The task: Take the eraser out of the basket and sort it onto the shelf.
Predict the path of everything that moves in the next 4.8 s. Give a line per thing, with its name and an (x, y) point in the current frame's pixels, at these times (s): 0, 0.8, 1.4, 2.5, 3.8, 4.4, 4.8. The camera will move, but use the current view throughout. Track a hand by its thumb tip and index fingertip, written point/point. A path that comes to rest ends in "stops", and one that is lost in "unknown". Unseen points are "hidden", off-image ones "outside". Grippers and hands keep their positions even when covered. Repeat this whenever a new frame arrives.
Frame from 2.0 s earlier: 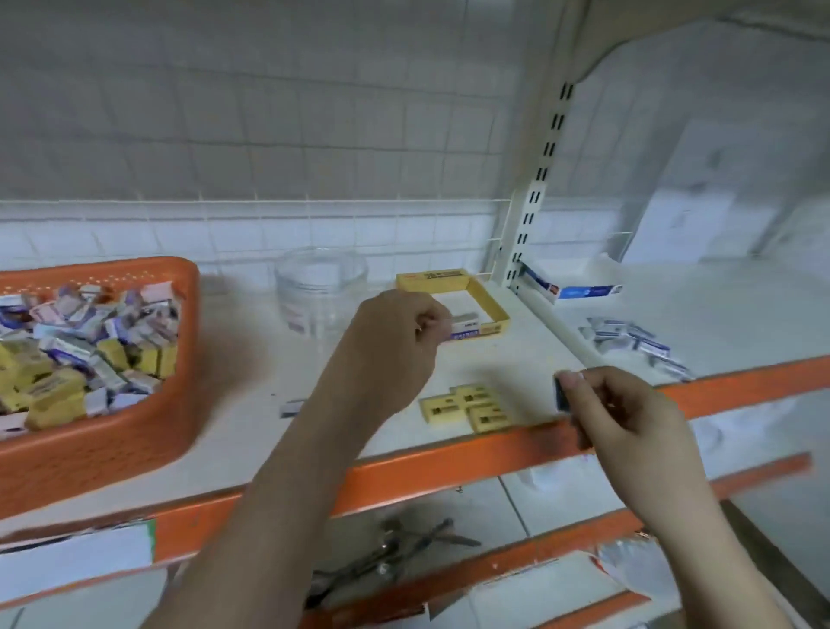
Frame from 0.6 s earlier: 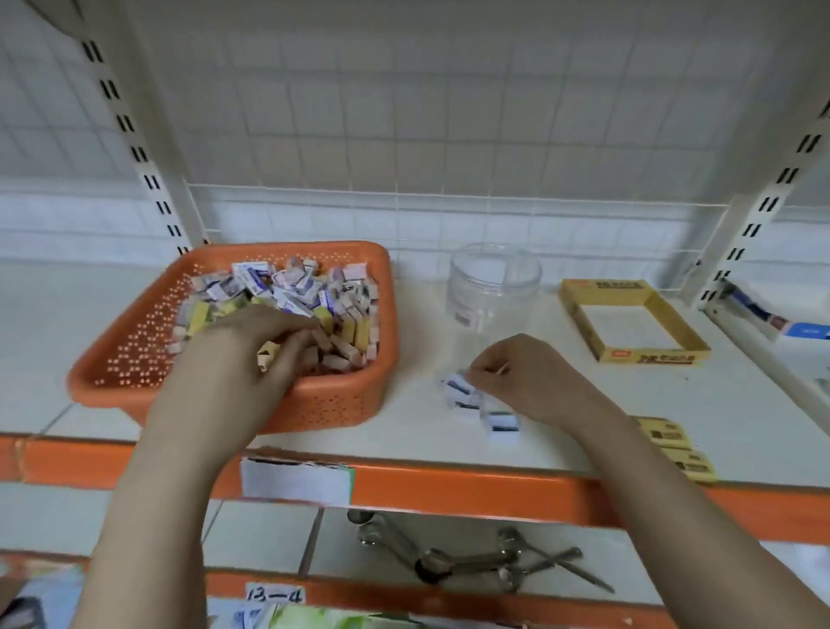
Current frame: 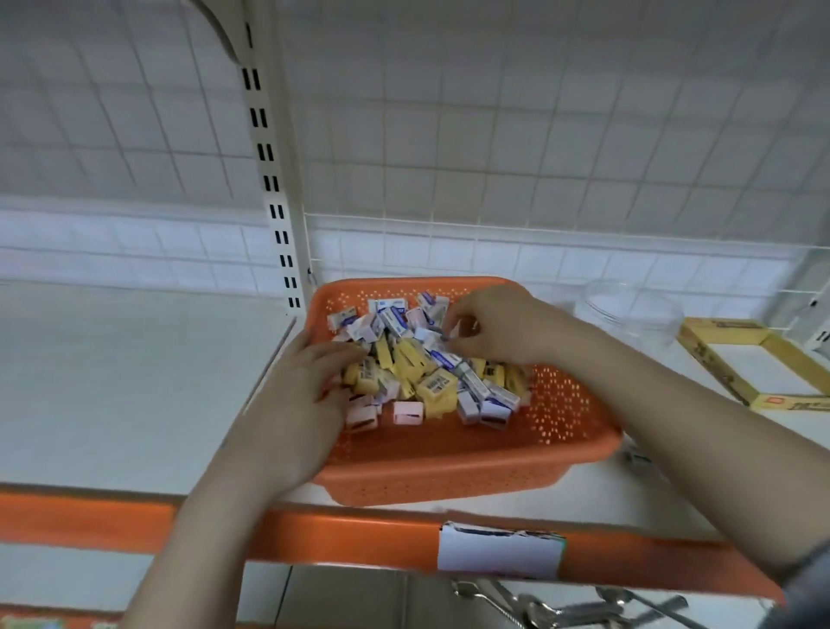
white and blue eraser: hidden (495, 300) (548, 311) (787, 398) hidden hidden hidden
pale pencil sharpener: hidden hidden (396, 310) (638, 360) (662, 480) stops
left hand: (346, 377)/(371, 337) (382, 323)/(381, 286) (393, 310)/(393, 287) (665, 380)/(687, 332) (788, 363)/(811, 368) (386, 322)/(397, 321) (359, 302)/(374, 302)
right hand: (439, 340)/(440, 331) (482, 316)/(498, 311) (537, 321)/(534, 324) (806, 396)/(775, 401) outside (484, 344)/(482, 331) (492, 353)/(490, 351)

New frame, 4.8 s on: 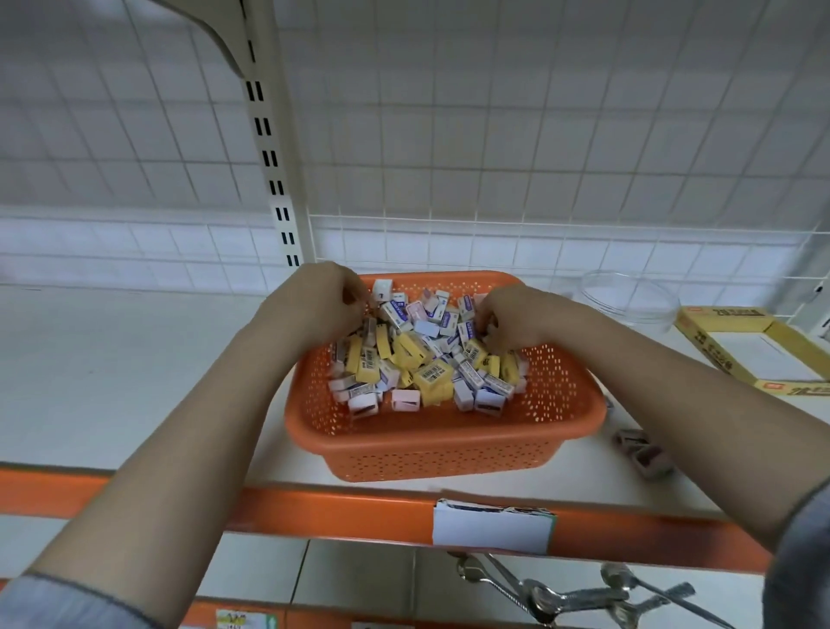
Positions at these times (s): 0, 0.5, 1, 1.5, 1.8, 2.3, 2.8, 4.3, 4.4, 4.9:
white pencil sharpener: (381, 289) (408, 286) (441, 283) (687, 413) (653, 429) (651, 442) stops
white and blue eraser: hidden (508, 302) (554, 297) (785, 388) outside outside hidden hidden hidden hidden
light blue pencil sharpener: hidden hidden hidden hidden hidden hidden hidden (555, 289) (574, 298) (616, 326)
left hand: (358, 296)/(372, 296) (400, 287)/(388, 283) (455, 299)/(456, 272) (703, 412)/(699, 365) (660, 431)/(643, 398) outside (711, 327)/(722, 326) (469, 400)/(501, 384) (470, 397)/(506, 388) (487, 355)/(495, 340)
right hand: (487, 343)/(486, 341) (510, 301)/(504, 297) (567, 301)/(561, 293) (817, 390)/(804, 383) outside outside outside (547, 279)/(545, 281) (568, 288)/(564, 290) (610, 319)/(611, 313)

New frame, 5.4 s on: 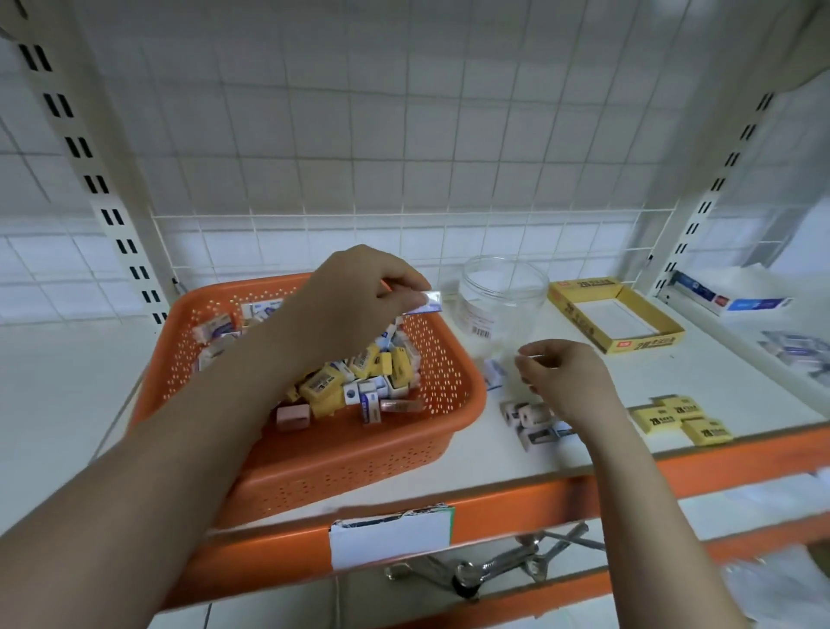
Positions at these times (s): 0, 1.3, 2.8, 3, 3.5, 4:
yellow 2B eraser: hidden hidden (399, 302) (420, 301) (437, 302) (635, 357)
yellow 2B eraser: hidden hidden (294, 354) (298, 357) (304, 321) (488, 330)
left hand: (421, 286)/(430, 285) (793, 314)/(782, 321) (297, 373)/(320, 338) (295, 379)/(320, 347) (309, 343)/(321, 309) (507, 356)/(508, 311)
right hand: (514, 355)/(515, 354) outside (387, 315)/(393, 282) (402, 320)/(419, 280) (418, 326)/(431, 281) (626, 362)/(633, 330)

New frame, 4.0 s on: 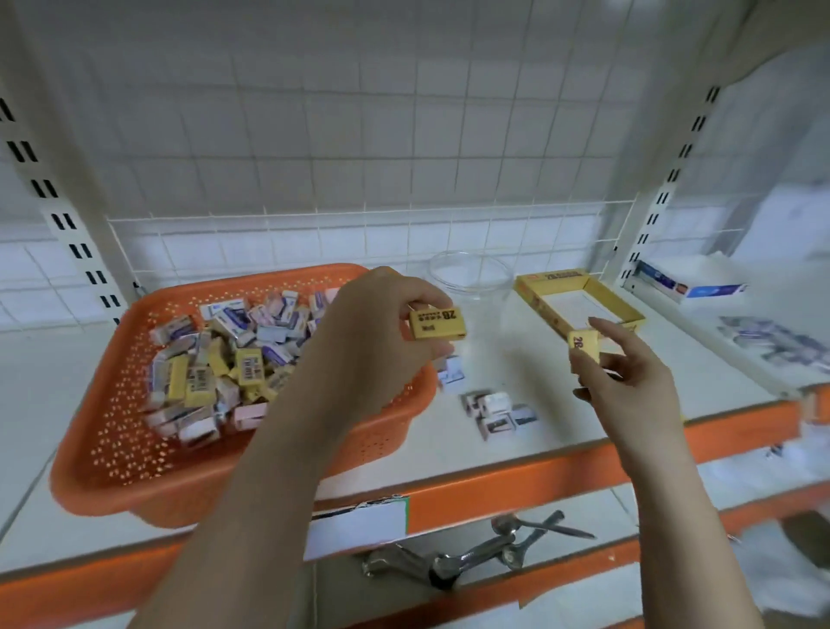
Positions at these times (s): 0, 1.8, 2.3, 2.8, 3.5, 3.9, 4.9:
yellow 2B eraser: (584, 344) hidden hidden (667, 380) stops
yellow 2B eraser: (437, 322) hidden (594, 371) stops
yellow 2B eraser: hidden hidden (402, 271) (472, 300) (632, 361) (624, 374) (624, 374)
white and blue eraser: hidden hidden hidden (333, 363) (524, 299) (649, 320) hidden
left hand: (452, 346)/(453, 302) (209, 367)/(230, 364) unknown
right hand: (576, 349)/(582, 318) (304, 364)/(318, 333) (397, 260)/(408, 259) (472, 288)/(485, 287) (647, 348)/(639, 347) (798, 359)/(781, 358) (817, 382)/(809, 386)

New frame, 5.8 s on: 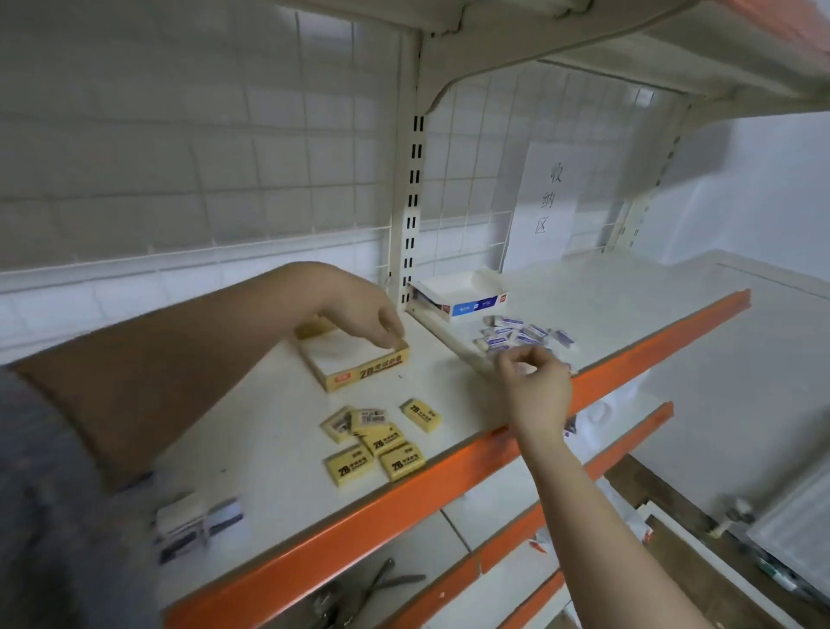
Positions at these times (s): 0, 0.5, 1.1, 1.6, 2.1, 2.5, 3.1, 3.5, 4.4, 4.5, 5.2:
yellow 2B eraser: hidden hidden outside outside (227, 419) (387, 426) (397, 454) stops
yellow 2B eraser: hidden hidden hidden hidden outside (189, 407) (377, 385) stops
left hand: (398, 344)/(406, 335) outside outside outside outside (116, 446)/(145, 408) (328, 369)/(336, 364) outside outside outside outside
right hand: (509, 350)/(504, 359) outside outside outside (240, 418)/(224, 396) (402, 413)/(397, 401) (418, 434)/(405, 425) (122, 375)/(91, 379) outside outside outside

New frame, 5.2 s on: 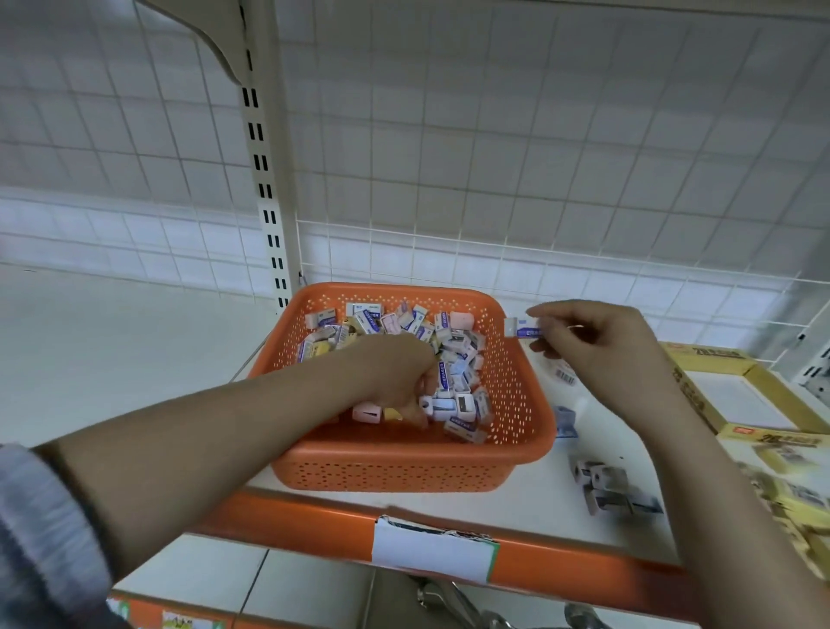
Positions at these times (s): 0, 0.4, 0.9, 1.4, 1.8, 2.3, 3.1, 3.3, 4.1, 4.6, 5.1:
white and blue eraser: (524, 327) (614, 372) (799, 466) outside outside hidden hidden hidden hidden hidden hidden
white pencil sharpener: (427, 406) (454, 351) (667, 450) (646, 454) (634, 456) stops
white and blue eraser: hidden hidden hidden hidden hidden hidden hidden hidden (451, 326) (500, 332) (687, 379)
white and blue eraser: hidden hidden hidden hidden hidden hidden hidden hidden hidden (371, 311) (506, 338)
left hand: (429, 423)/(431, 390) (462, 365)/(458, 344) (690, 454)/(689, 425) (705, 462)/(714, 439) (753, 526)/(772, 517) (747, 535)/(739, 525) (558, 395)/(580, 400) (411, 353)/(438, 356) (353, 317)/(367, 313) (368, 318)/(380, 303) (519, 338)/(518, 319)
right hand: (543, 320)/(525, 315) (600, 387)/(610, 359) (785, 482)/(800, 458) outside outside outside (584, 305)/(571, 307) (473, 356)/(467, 342) (446, 333)/(453, 317) (500, 320)/(503, 308) (673, 384)/(678, 363)

